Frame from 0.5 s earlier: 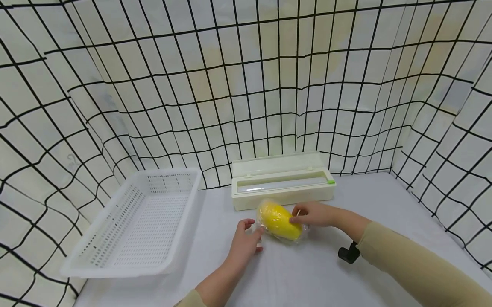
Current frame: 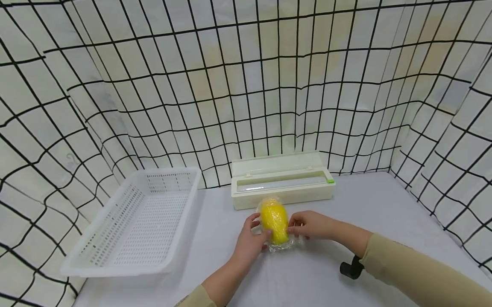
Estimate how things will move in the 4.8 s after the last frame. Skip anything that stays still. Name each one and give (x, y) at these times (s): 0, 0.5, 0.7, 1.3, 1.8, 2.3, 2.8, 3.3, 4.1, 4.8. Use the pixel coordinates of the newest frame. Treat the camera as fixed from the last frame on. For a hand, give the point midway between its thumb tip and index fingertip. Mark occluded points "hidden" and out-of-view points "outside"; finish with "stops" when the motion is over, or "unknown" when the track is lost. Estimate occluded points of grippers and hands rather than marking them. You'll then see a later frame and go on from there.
left hand: (257, 220) (259, 230) (263, 243) (260, 244) (261, 247) (259, 252) (258, 254) (256, 260) (267, 249) (263, 236)
right hand: (279, 231) (281, 236) (283, 243) (288, 247) (287, 254) (290, 255) (291, 252) (294, 258) (288, 249) (281, 232)

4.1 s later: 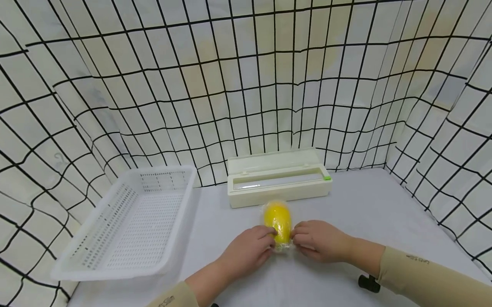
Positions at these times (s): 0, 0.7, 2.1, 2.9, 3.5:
left hand: (265, 248) (260, 235) (261, 228) (250, 202) (254, 201)
right hand: (286, 247) (279, 231) (280, 228) stops

